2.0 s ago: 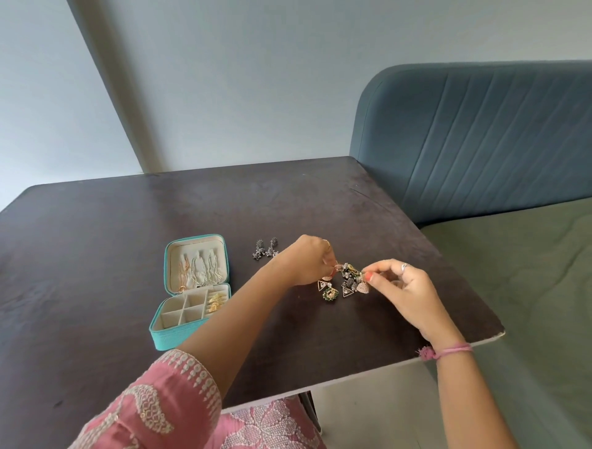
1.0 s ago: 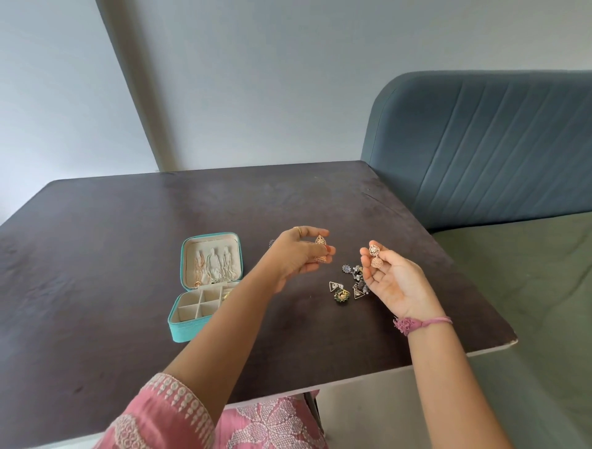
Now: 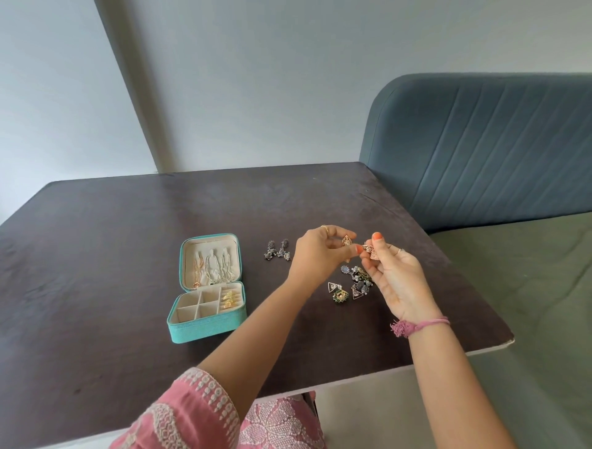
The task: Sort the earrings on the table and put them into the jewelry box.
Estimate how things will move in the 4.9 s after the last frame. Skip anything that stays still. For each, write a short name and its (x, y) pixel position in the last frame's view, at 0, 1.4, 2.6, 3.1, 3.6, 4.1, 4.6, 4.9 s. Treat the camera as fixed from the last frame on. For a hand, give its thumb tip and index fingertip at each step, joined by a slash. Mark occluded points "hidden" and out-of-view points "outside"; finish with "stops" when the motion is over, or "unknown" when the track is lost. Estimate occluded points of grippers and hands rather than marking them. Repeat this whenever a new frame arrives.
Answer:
rose-gold bell earring: (346, 241) (268, 249) (271, 278) stops
rose-gold bell earring: (369, 249) (305, 247) (283, 278) stops
left hand: (363, 246)/(357, 238) (277, 240)/(283, 236) (272, 270)/(276, 267) (273, 273)/(275, 270) (270, 264)/(274, 258) (298, 242)/(299, 244) (336, 260)/(339, 263) (348, 265)/(344, 261)
right hand: (374, 235)/(366, 242) (309, 235)/(303, 229) (284, 267)/(282, 264) (280, 269)/(282, 267) (290, 265)/(290, 265) (343, 245)/(338, 244) (369, 260)/(365, 258) (364, 267)/(362, 262)

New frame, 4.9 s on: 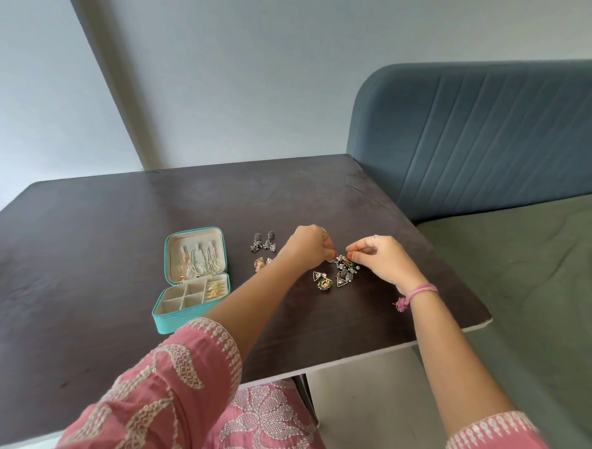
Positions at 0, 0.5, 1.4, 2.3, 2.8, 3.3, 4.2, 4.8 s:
silver dangling earring: (338, 260) (332, 251) (322, 231) (322, 238) (317, 243) (318, 238) (277, 216) (270, 221)
silver dangling earring: (346, 274) (346, 274) (346, 274) (346, 274) (345, 275) (344, 253) (319, 224) (318, 221)
left hand: (332, 254)/(329, 250) (328, 232)/(326, 231) (321, 213)/(324, 209) (332, 219)/(333, 214) (322, 218)/(325, 215) (321, 217)/(326, 214) (276, 200)/(283, 194) (268, 203)/(273, 198)
right hand: (348, 255)/(345, 250) (350, 248)/(346, 246) (335, 214)/(325, 212) (331, 217)/(335, 217) (344, 271)/(337, 266) (349, 244)/(349, 239) (327, 205)/(319, 205) (324, 203)/(318, 206)

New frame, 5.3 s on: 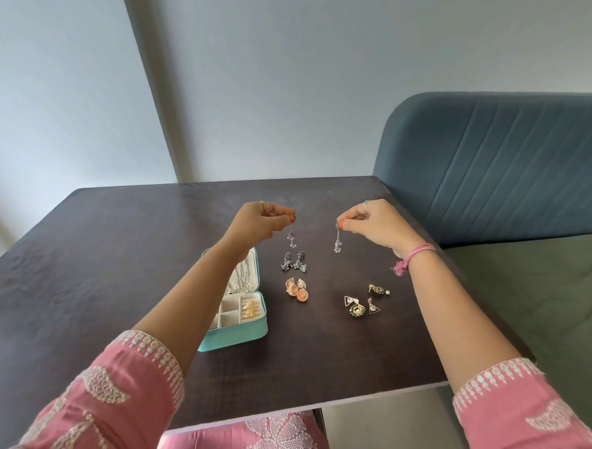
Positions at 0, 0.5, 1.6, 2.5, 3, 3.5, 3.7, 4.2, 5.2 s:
silver dangling earring: (338, 240) (307, 228) (295, 239) stops
triangle earring: (350, 301) (350, 301) (350, 301) (350, 301) (350, 301) (351, 295) (351, 293) (353, 286) (365, 269)
triangle earring: (373, 307) (373, 307) (373, 307) (373, 307) (373, 307) (372, 308) (379, 300) (394, 287) (382, 279)
left hand: (292, 219)/(295, 214) (285, 219)/(284, 216) (280, 232)/(281, 233) (338, 252)/(341, 258) (342, 289)/(350, 283) (347, 298)/(353, 296) (348, 294)/(351, 294) (363, 281)/(357, 280) (379, 271)/(372, 266)
right hand: (342, 223)/(337, 224) (315, 211)/(311, 210) (293, 233)/(292, 231) (357, 239)/(354, 235) (380, 293)/(377, 289) (373, 299)/(370, 296) (380, 290)/(376, 288) (398, 278)/(394, 273) (388, 271)/(376, 264)

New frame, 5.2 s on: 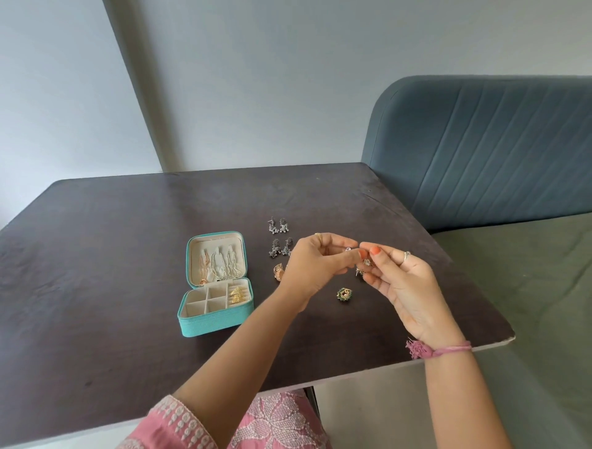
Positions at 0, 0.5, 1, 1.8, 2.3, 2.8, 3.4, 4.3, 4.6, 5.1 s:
triangle earring: (350, 251) (329, 244) (310, 232) (312, 244) stops
triangle earring: (366, 260) (358, 244) (330, 233) (322, 245) stops
green and gold pearl earring: (344, 295) (344, 295) (344, 295) (344, 295) (344, 295) (344, 295) (344, 295) (344, 295) (344, 295) (365, 293)
green and gold pearl earring: (359, 273) (359, 273) (359, 273) (359, 273) (359, 273) (359, 273) (358, 273) (376, 272) (380, 288) (375, 299)
left hand: (364, 253)/(357, 248) (327, 229)/(335, 233) (308, 232)/(309, 228) (309, 244)/(315, 240) (305, 235)/(311, 231) (348, 265)/(346, 264) (336, 280)/(346, 279) (340, 271)/(341, 279) (343, 282)/(347, 276) (363, 294)/(359, 286)
right hand: (372, 252)/(361, 246) (364, 224)/(351, 231) (330, 229)/(325, 225) (324, 243)/(318, 239) (333, 236)/(327, 232) (362, 259)/(356, 257) (358, 274)/(353, 270) (377, 263)/(375, 261) (379, 278)/(381, 278) (372, 290)/(373, 289)

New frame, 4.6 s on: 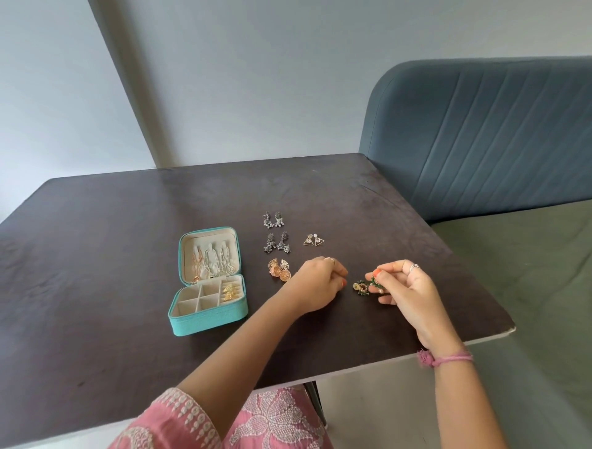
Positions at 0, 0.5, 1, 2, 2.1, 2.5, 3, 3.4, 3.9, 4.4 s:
green and gold pearl earring: (361, 288) (362, 289) (363, 288) (323, 260) (321, 255) (317, 255) (322, 271) (320, 270) stops
green and gold pearl earring: (377, 282) (372, 294) (368, 296) (352, 255) (353, 251) (347, 248) (333, 266) stops
left hand: (340, 277)/(344, 271) (360, 288)/(356, 280) (360, 276)/(364, 275) (328, 240)/(335, 241) (318, 228)/(332, 239) (314, 239)/(327, 238) (318, 269)/(323, 264) (319, 266)/(328, 264) (324, 270)/(324, 262) (309, 251)/(316, 250)
right hand: (377, 272)/(378, 272) (370, 285)/(370, 284) (366, 285)/(367, 284) (352, 242)/(345, 239) (363, 228)/(346, 237) (354, 231)/(340, 234) (334, 261)/(326, 254) (329, 261)/(324, 258) (329, 261)/(325, 257) (336, 251)/(332, 248)

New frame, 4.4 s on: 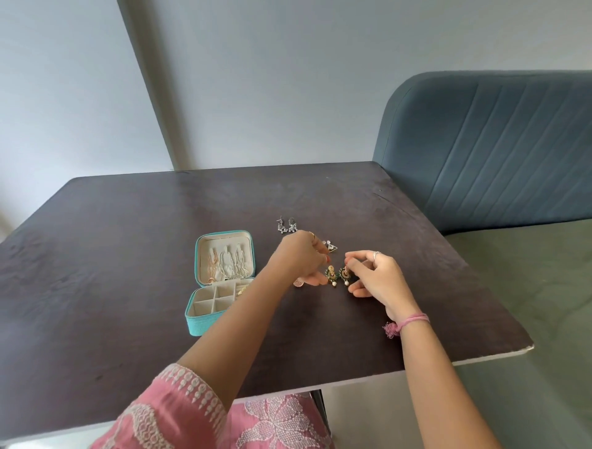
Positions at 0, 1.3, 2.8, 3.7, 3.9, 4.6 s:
rose-gold bell earring: hidden (286, 274) (224, 244) (189, 295) (201, 324) (212, 328)
rose-gold bell earring: (299, 282) (295, 277) (256, 257) (214, 296) (216, 302) (217, 305)
left hand: (322, 258)/(329, 257) (286, 260)/(281, 264) (226, 227)/(229, 223) (197, 305)/(195, 290) (204, 323)/(201, 312) (211, 320)/(213, 313)
right hand: (349, 258)/(345, 255) (302, 265)/(301, 269) (273, 240)/(270, 239) (231, 276)/(224, 270) (233, 286)/(226, 277) (233, 287)/(225, 279)

